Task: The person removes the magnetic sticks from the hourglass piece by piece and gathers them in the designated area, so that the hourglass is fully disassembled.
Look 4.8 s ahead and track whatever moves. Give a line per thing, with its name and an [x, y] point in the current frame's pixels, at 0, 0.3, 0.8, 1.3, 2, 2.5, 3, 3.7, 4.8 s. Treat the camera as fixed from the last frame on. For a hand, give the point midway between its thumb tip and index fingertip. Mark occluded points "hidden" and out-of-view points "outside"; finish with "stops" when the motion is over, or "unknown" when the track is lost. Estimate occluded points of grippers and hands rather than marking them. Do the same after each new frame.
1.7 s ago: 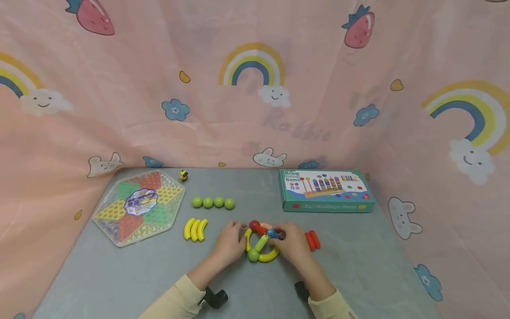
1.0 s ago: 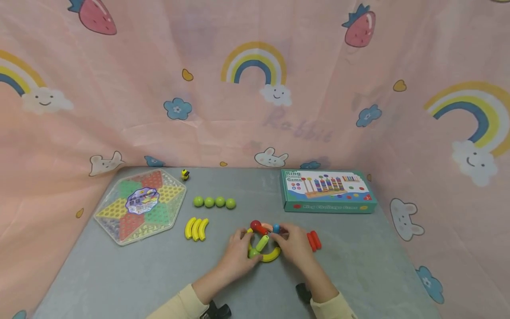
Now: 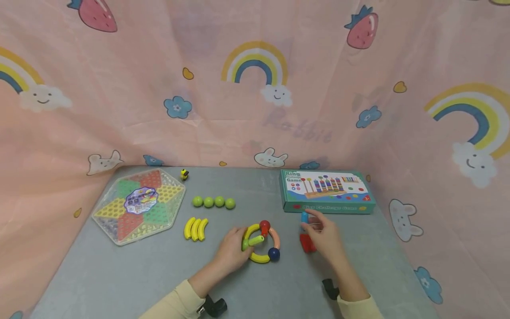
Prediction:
short blue magnetic stick: [304, 218] [316, 221] [322, 233] [320, 236] stops
short red magnetic stick: [265, 231] [265, 232] [266, 232] [268, 233] [268, 235] [269, 238] [271, 238] [281, 234] [322, 222]
curved pink magnetic stick: [276, 237] [276, 238] [277, 240] [278, 246] [276, 249] [276, 255] [273, 259] [274, 258] [263, 263]
dark blue magnetic ball: [274, 254] [273, 254] [272, 256] [267, 259] [263, 258] [260, 262] [260, 262] [258, 260] [247, 251]
curved yellow magnetic stick: [260, 259] [259, 259] [257, 257] [253, 256] [251, 255] [248, 251] [247, 248] [249, 251] [250, 235]
green magnetic ball: [246, 244] [245, 242] [245, 240] [245, 237] [246, 233] [249, 232] [250, 232] [252, 232] [262, 228]
curved yellow magnetic stick: [251, 230] [251, 229] [253, 228] [258, 227] [261, 227] [264, 229] [262, 230] [263, 230] [275, 238]
red magnetic ball: [265, 225] [265, 226] [267, 226] [272, 229] [275, 231] [277, 237] [278, 237] hidden [277, 256]
right hand: [310, 215] [322, 219] [329, 232] [329, 232] [322, 222] [292, 226] [275, 237] [279, 233] [326, 222]

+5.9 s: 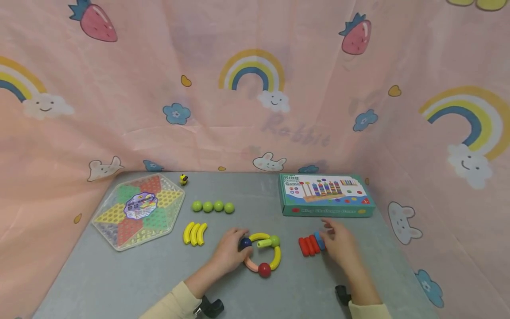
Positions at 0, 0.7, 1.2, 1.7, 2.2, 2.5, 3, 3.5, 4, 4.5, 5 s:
short lime green magnetic stick: [265, 243] [265, 244] [263, 248] [266, 234] [299, 228] [324, 229] [332, 234] [332, 237] stops
curved pink magnetic stick: [249, 264] [248, 260] [247, 260] [245, 257] [245, 255] [244, 254] [245, 253] [248, 252] [248, 252] [247, 254] [242, 254]
dark blue magnetic ball: [245, 244] [247, 245] [247, 245] [246, 244] [248, 239] [249, 238] [250, 238] [254, 237] stops
curved yellow magnetic stick: [260, 236] [258, 236] [259, 236] [256, 237] [263, 236] [264, 236] [265, 237] [270, 237] stops
green magnetic ball: [274, 241] [275, 243] [275, 244] [276, 245] [276, 246] [276, 246] [277, 248] [280, 250] stops
curved yellow magnetic stick: [277, 257] [274, 263] [273, 265] [273, 263] [273, 264] [272, 263] [273, 265] stops
left hand: [259, 238] [265, 250] [264, 250] [262, 247] [256, 240] [255, 246] [258, 251] [259, 250] [260, 250] [259, 253] [255, 251]
right hand: [326, 227] [272, 246] [271, 246] [271, 237] [303, 226] [329, 226] [338, 233] [332, 228] [287, 240] [284, 248] [283, 247]

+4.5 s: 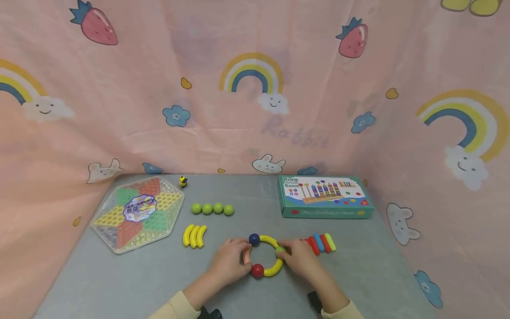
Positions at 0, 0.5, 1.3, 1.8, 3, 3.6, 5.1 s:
curved pink magnetic stick: [247, 255] [242, 256] [211, 233] [206, 235] stops
left hand: [259, 254] [255, 253] [224, 232] [222, 234] [264, 240] [265, 237] [260, 216]

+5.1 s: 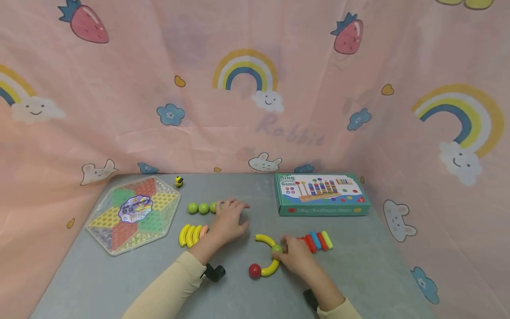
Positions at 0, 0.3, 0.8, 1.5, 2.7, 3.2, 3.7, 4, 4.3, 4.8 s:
curved yellow magnetic stick: [265, 238] [261, 241] [258, 247] [248, 244] [212, 234] stops
green magnetic ball: [277, 250] [275, 247] [270, 245] [269, 244] [269, 244] [269, 245] [255, 242] [253, 241] [248, 243] [242, 220]
curved yellow magnetic stick: [271, 269] [273, 266] [277, 264] [275, 264] [275, 264] [274, 261] [266, 247] stops
red magnetic ball: [254, 271] [259, 273] [268, 279] [265, 277] [265, 277] [266, 277] [272, 267] [272, 263] stops
left hand: [257, 215] [267, 242] [266, 248] [260, 244] [228, 235] [226, 236] [252, 237] [264, 242] [260, 243] [253, 218]
right hand: [282, 248] [280, 247] [274, 245] [274, 244] [274, 244] [281, 260] [278, 251] stops

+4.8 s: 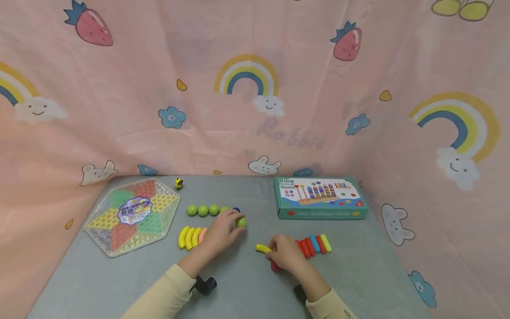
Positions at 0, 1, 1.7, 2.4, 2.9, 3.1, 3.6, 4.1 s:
green magnetic ball: [241, 222] [245, 212] stops
curved yellow magnetic stick: [264, 249] [263, 249] [261, 249] [248, 243] [247, 250] [247, 251] [234, 243] [217, 240]
red magnetic ball: [274, 266] [274, 266] [275, 254] [272, 250] stops
left hand: [253, 220] [256, 211] [265, 238] [252, 248] [259, 249] [259, 252] [247, 243] [231, 240]

